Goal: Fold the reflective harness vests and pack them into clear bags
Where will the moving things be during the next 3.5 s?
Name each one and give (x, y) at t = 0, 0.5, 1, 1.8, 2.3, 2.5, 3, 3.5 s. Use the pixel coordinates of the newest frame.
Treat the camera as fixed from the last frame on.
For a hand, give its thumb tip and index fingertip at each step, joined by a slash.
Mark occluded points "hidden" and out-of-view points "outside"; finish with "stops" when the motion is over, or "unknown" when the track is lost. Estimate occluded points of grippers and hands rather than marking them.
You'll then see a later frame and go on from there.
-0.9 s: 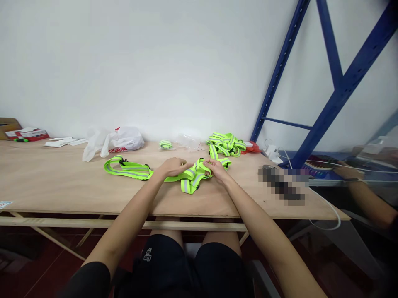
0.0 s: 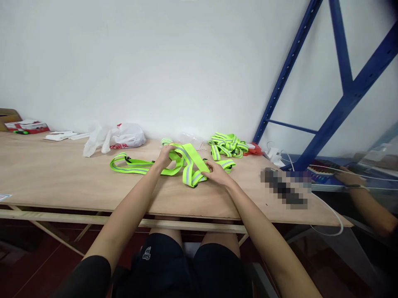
neon green reflective harness vest: (186, 163) (182, 163) (184, 163) (192, 180) (187, 174) (187, 174) (185, 175) (185, 171)
right hand: (201, 172)/(201, 167) (211, 160)/(213, 162) (218, 155)/(220, 158) (211, 158)/(216, 158) (204, 162)/(208, 166) (205, 165)/(206, 164) (193, 173)/(199, 175) (229, 154)/(232, 159)

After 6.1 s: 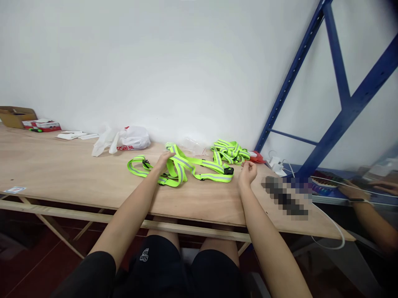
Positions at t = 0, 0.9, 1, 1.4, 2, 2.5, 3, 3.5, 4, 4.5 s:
neon green reflective harness vest: (182, 166) (188, 172) (189, 171) (190, 167) (190, 166) (187, 164) (187, 165) (189, 165) (182, 169) (182, 172)
left hand: (176, 153)/(175, 155) (190, 162)/(183, 164) (191, 162)/(186, 165) (190, 157)/(189, 162) (171, 172)/(171, 165) (147, 154)/(147, 155) (159, 164)/(160, 157) (168, 173)/(168, 171) (139, 181)/(146, 173) (164, 198)/(169, 185)
right hand: (247, 162)/(246, 163) (213, 172)/(216, 179) (208, 170)/(211, 178) (205, 173)/(211, 176) (218, 168)/(218, 172) unknown

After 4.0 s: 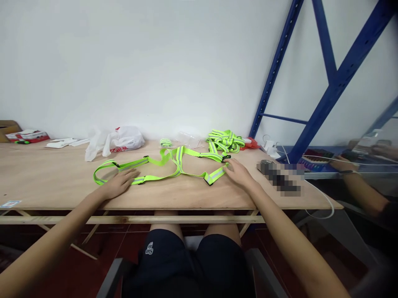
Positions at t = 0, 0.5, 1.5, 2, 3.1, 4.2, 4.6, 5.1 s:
left hand: (135, 181)/(142, 173) (162, 194)/(166, 181) (174, 181)/(177, 173) (163, 180)/(167, 175) (181, 189)/(182, 179) (185, 194)/(188, 185) stops
right hand: (223, 167)/(221, 162) (218, 183)/(212, 171) (228, 179)/(225, 179) (228, 178)/(225, 179) (230, 175)/(227, 176) (215, 171)/(211, 172) (230, 175)/(224, 171) (237, 175)/(239, 181)

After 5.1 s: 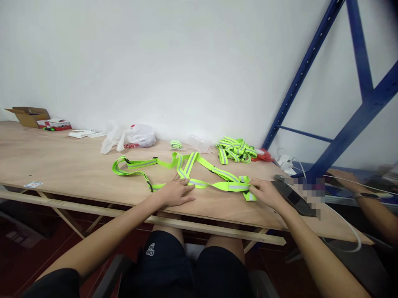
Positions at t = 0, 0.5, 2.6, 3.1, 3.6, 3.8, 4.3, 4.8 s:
neon green reflective harness vest: (187, 170) (186, 170) (191, 173) (193, 176) (194, 178) (193, 177) (186, 175) (182, 174)
left hand: (195, 198)/(195, 188) (194, 198)/(195, 187) (190, 195)/(192, 187) (183, 191)/(186, 186) (182, 191)/(184, 186) (180, 191)/(182, 186) (174, 193)/(177, 188) (184, 202)/(187, 184)
right hand: (249, 187)/(251, 194) (251, 188)/(251, 191) (272, 178)/(267, 178) (270, 179)/(270, 183) (263, 181)/(271, 180) (271, 176)/(274, 174) (265, 167)/(268, 164) (251, 171)/(252, 164)

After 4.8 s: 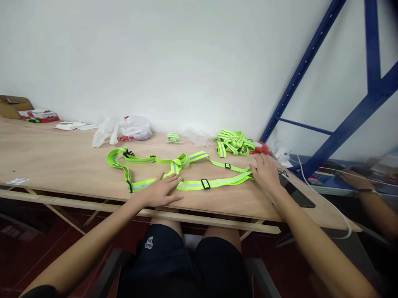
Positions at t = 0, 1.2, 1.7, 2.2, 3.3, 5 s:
neon green reflective harness vest: (180, 168) (193, 151) (207, 142) (189, 161) (186, 165) (188, 168)
left hand: (182, 196)/(185, 178) (142, 145)/(143, 126) (118, 61)/(118, 68) (140, 132)/(136, 131) (124, 181)/(128, 174) (98, 165)/(86, 174)
right hand: (250, 164)/(252, 157) (259, 129)/(253, 130) (292, 89)/(291, 88) (236, 128)/(236, 127) (248, 192)/(249, 180) (261, 176)/(262, 181)

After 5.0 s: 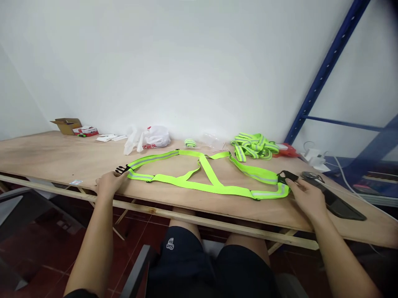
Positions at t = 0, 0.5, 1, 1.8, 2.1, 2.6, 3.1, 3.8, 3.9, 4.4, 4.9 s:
neon green reflective harness vest: (206, 172) (207, 172) (210, 167) (210, 170) (211, 174) (215, 179) (217, 178) stops
left hand: (130, 170)/(121, 178) (129, 165)/(124, 171) (141, 150)/(135, 154) (203, 188)/(203, 182) (200, 194)/(206, 189) (204, 200)/(206, 190) (208, 196)/(210, 188) (210, 195)/(213, 188) (210, 195)/(213, 188) (210, 195)/(213, 187) (210, 189)/(212, 180)
right hand: (287, 181)/(290, 187) (289, 182)/(290, 184) (292, 167)/(291, 159) (232, 188)/(230, 175) (236, 196)/(233, 185) (234, 202)/(232, 187) (233, 200)/(232, 186) (234, 198)/(233, 185) (234, 198)/(233, 185) (233, 197)/(233, 184) (238, 192)/(238, 181)

